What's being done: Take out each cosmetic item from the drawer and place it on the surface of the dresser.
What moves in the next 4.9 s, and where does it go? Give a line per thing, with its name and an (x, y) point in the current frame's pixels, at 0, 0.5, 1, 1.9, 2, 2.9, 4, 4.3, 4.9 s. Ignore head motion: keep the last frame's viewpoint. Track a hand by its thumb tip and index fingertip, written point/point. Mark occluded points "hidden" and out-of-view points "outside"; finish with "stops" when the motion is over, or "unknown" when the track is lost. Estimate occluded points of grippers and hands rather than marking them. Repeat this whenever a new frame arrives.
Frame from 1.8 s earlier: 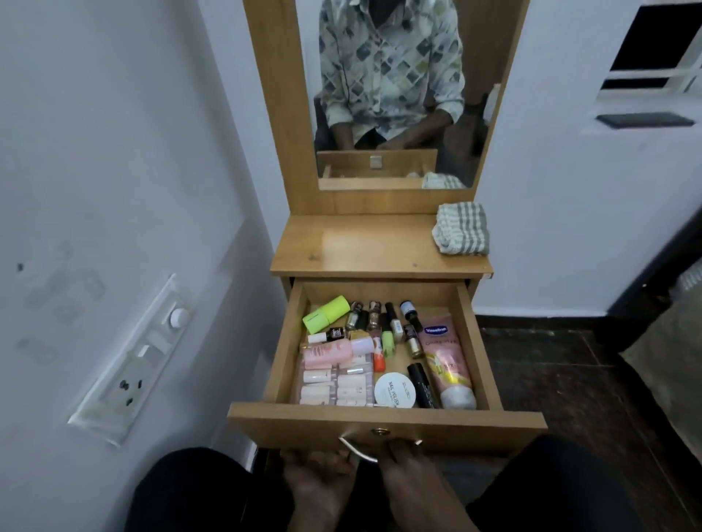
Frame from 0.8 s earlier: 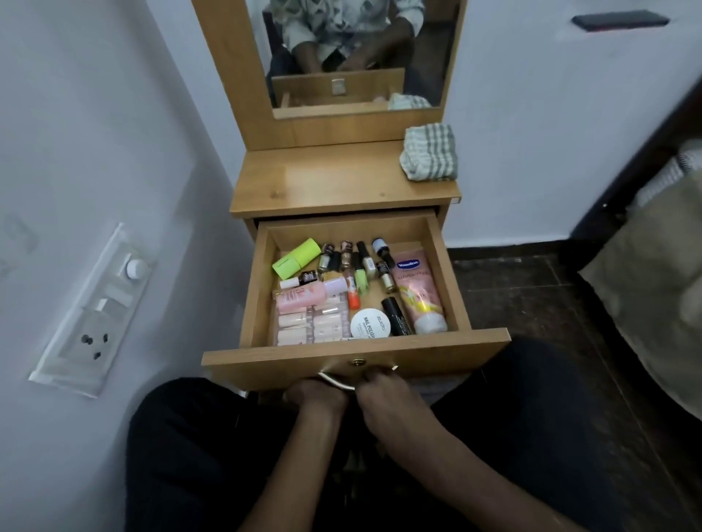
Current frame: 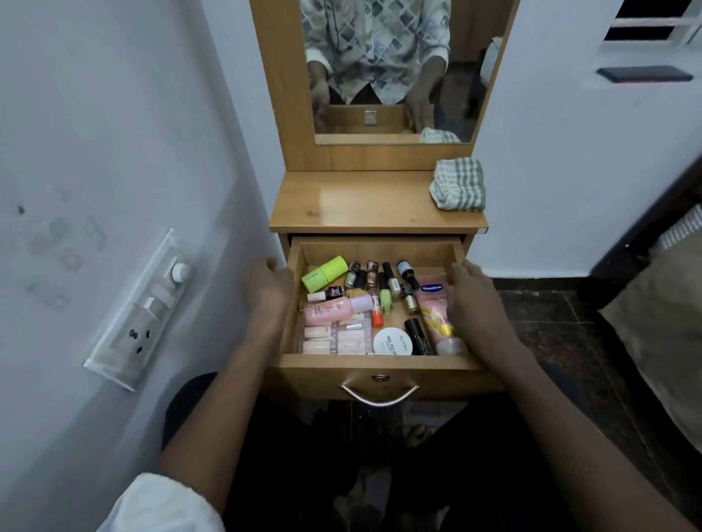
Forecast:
pink Vaseline lotion tube: (439, 314) (439, 314) (437, 309) (353, 281) (355, 276) (421, 131) stops
small pink bottle with pale cap: (336, 309) (336, 309) (346, 306) hidden hidden (346, 302) (348, 270) (328, 250) (296, 153)
left hand: (280, 273)/(285, 276) (352, 284)/(351, 274) (356, 322)/(348, 299) (362, 316)/(362, 295) (361, 312)/(362, 294) (354, 308)/(356, 285) (357, 284)/(346, 267) (336, 256)/(316, 233) (309, 160)/(286, 145)
right hand: (453, 293)/(449, 280) (456, 273)/(449, 275) (431, 304)/(427, 303) (356, 284)/(371, 293) (340, 303)/(355, 292) (414, 165)/(423, 139) (393, 270)/(396, 281) (392, 271)/(395, 281) (383, 277)/(384, 283)

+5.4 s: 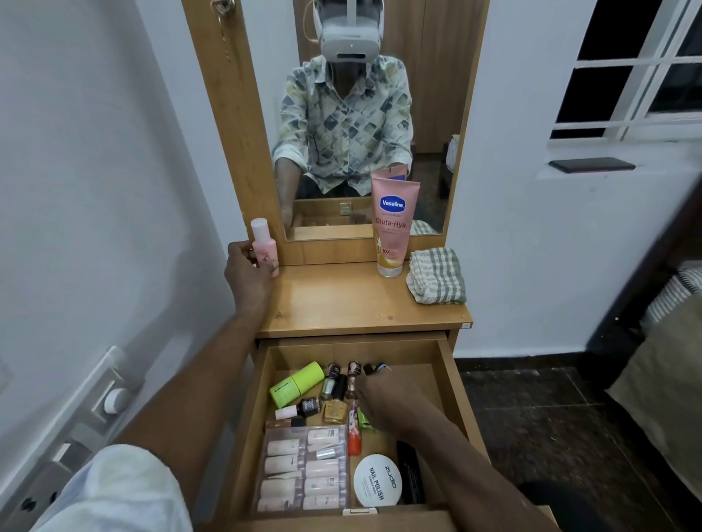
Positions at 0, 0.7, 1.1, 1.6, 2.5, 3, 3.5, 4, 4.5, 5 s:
neon green cosmetic stick: (296, 384) (296, 384) (307, 381) (304, 345) (256, 267) stops
silver nail polish with black patterned cap: (329, 382) (329, 382) (329, 382) (329, 382) (329, 382) (331, 383) (330, 369) (306, 267) (302, 262) (307, 258)
copper nail polish with patterned cap: (352, 380) (352, 380) (352, 380) (352, 380) (352, 380) (352, 380) (345, 371) (336, 267) (323, 258) (318, 258)
left hand: (273, 263)/(250, 249) (313, 357)/(310, 339) (289, 387)/(293, 378) (315, 366)/(299, 337) (272, 280)/(241, 259) (332, 384)/(329, 377) (326, 392)/(326, 376) (317, 280)/(308, 269) (307, 274)/(301, 269) (307, 271)/(303, 266)
right hand: (362, 390)/(360, 389) (367, 389)/(368, 399) (368, 391)/(368, 402) (360, 380)/(362, 385) (362, 379)/(366, 385) (363, 362)/(366, 364) (336, 384)/(347, 381) (330, 277)/(334, 279) (323, 270)/(329, 266) (327, 265)/(328, 269)

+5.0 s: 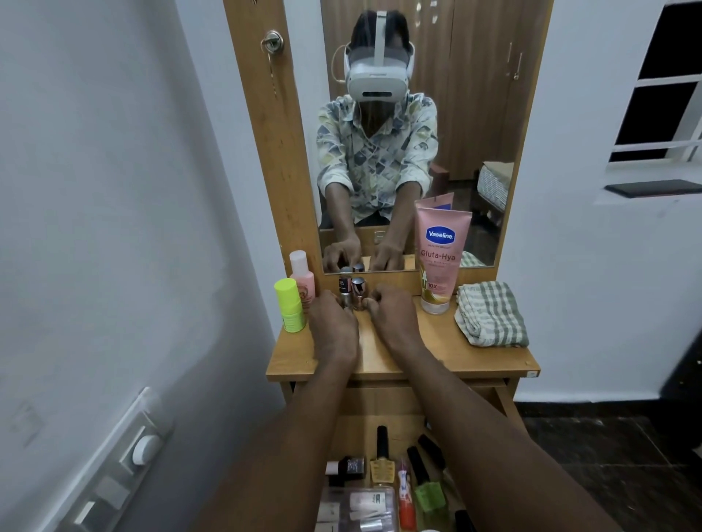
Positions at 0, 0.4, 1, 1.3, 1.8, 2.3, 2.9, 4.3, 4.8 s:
yellow nail polish with black cap: (383, 460) (383, 460) (383, 460) (383, 460) (381, 462) (403, 477) (374, 389) (349, 300) (348, 300)
dark nail polish with pale blue label: (440, 429) (440, 429) (440, 429) (445, 431) (413, 431) (413, 442) (408, 391) (382, 293) (380, 289)
left hand: (345, 306)/(341, 299) (343, 304)/(340, 299) (373, 413)/(383, 412) (367, 427)/(381, 423) (368, 442)/(393, 438) (385, 480)/(396, 444) (371, 375)/(372, 352) (352, 309)/(341, 297) (342, 311)/(340, 305)
right hand: (367, 299)/(368, 304) (370, 298)/(371, 303) (430, 409)/(432, 414) (442, 425)/(455, 418) (410, 428)/(415, 431) (403, 431)/(419, 438) (405, 367)/(407, 372) (378, 302)/(386, 296) (381, 298)/(386, 303)

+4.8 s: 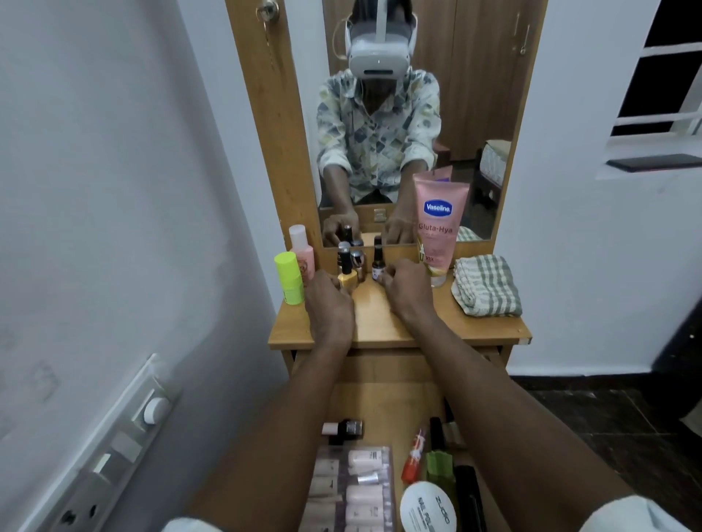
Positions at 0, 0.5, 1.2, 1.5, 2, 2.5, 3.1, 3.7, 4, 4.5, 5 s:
dark nail polish with white cap: (342, 429) (342, 429) (356, 422) (360, 401) (360, 314) (339, 283) (346, 281) stops
beige nail polish with black cap: (452, 429) (452, 429) (455, 429) (437, 420) (397, 327) (378, 286) stops
red and pink lip balm tube: (415, 456) (415, 456) (415, 456) (415, 456) (415, 456) (415, 456) (415, 456) (415, 456) (402, 461) (393, 438) (393, 438)
left hand: (341, 286)/(339, 280) (376, 329)/(374, 328) (355, 433)/(362, 422) (369, 380)/(374, 366) (354, 326)/(340, 310) (342, 295)/(328, 287) (359, 293)/(342, 285) (374, 394)/(385, 392) (394, 431)/(411, 435) (357, 409)/(371, 396) (339, 431)/(357, 446)
right hand: (379, 273)/(384, 279) (390, 321)/(387, 316) (438, 401)/(445, 395) (435, 384)/(437, 391) (411, 304)/(409, 294) (377, 268)/(378, 254) (368, 289)/(380, 272) (403, 392)/(406, 390) (416, 439)/(419, 423) (387, 415)/(394, 418) (369, 482)/(375, 458)

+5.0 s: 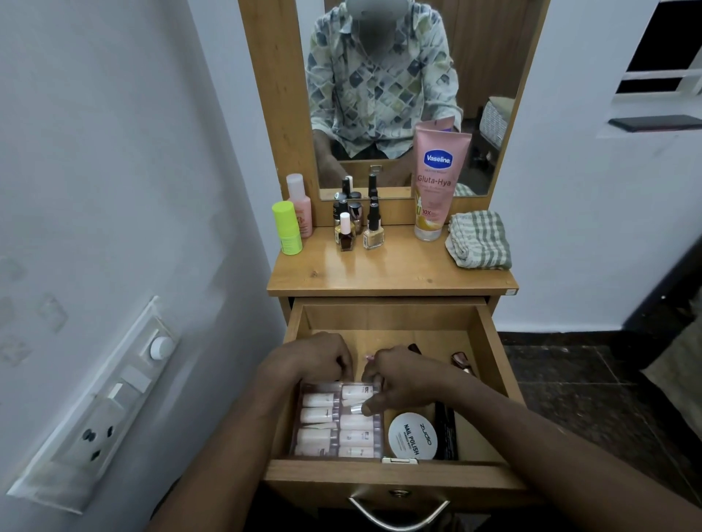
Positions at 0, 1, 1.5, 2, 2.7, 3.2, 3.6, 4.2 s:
clear box of pink press-on nails: (338, 420) (423, 268) (423, 262) (425, 262) (423, 257) stops
round white nail polish remover tub: (412, 437) (412, 437) (412, 437) (417, 438) (401, 354) (291, 260) (297, 264) (290, 262)
left hand: (334, 369)/(350, 382) (324, 272)/(353, 305) (348, 299)/(354, 313) (421, 446)/(418, 399) (390, 341)/(382, 323) (294, 255)/(277, 260) (289, 251)/(272, 259) (333, 369)/(334, 364)
right hand: (361, 410)/(367, 392) (440, 275)/(456, 258) (422, 286)/(449, 255) (427, 285)/(445, 252) (426, 287)/(442, 251) (427, 285)/(443, 250) (426, 285)/(444, 250) (377, 384)/(379, 374)

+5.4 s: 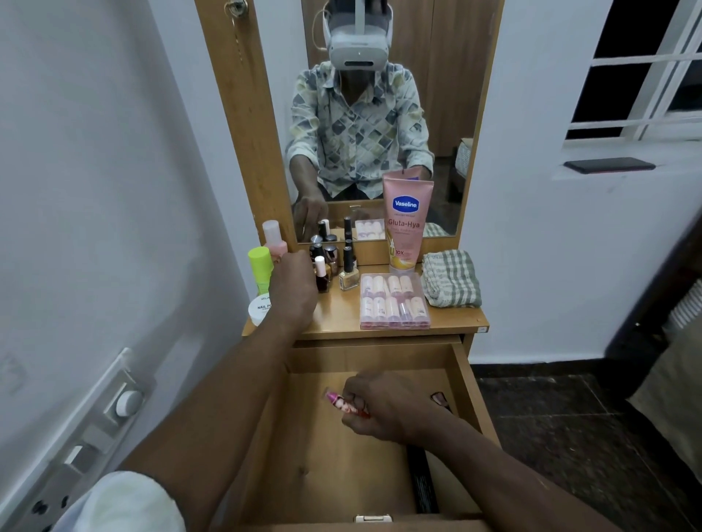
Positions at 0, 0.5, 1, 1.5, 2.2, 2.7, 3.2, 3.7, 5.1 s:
red and pink lip balm tube: (348, 406) (346, 282) stops
green nail polish with black cap: (404, 415) (404, 415) (404, 415) (370, 372) (315, 302) (305, 288) stops
dark nail polish with gold cap: (441, 403) (441, 403) (441, 403) (419, 367) (380, 305) (330, 292) (328, 289) stops
black cosmetic tube: (421, 479) (421, 479) (421, 479) (421, 479) (421, 479) (421, 479) (421, 479) (421, 479) (359, 352)
left hand: (298, 271)/(307, 271) (329, 329)/(333, 321) (367, 386)/(382, 379) (414, 403)/(409, 407) (334, 310)/(315, 308) (316, 298)/(304, 290) (311, 294)/(301, 282) (302, 286)/(297, 274) (360, 379)/(361, 371)
right hand: (341, 416)/(344, 402) (346, 285)/(352, 279) (357, 279)/(366, 282) (427, 391)/(424, 388) (385, 320)/(378, 308) (334, 297)/(335, 278) (335, 296)/(335, 284) (338, 294)/(334, 290) (365, 377)/(359, 358)

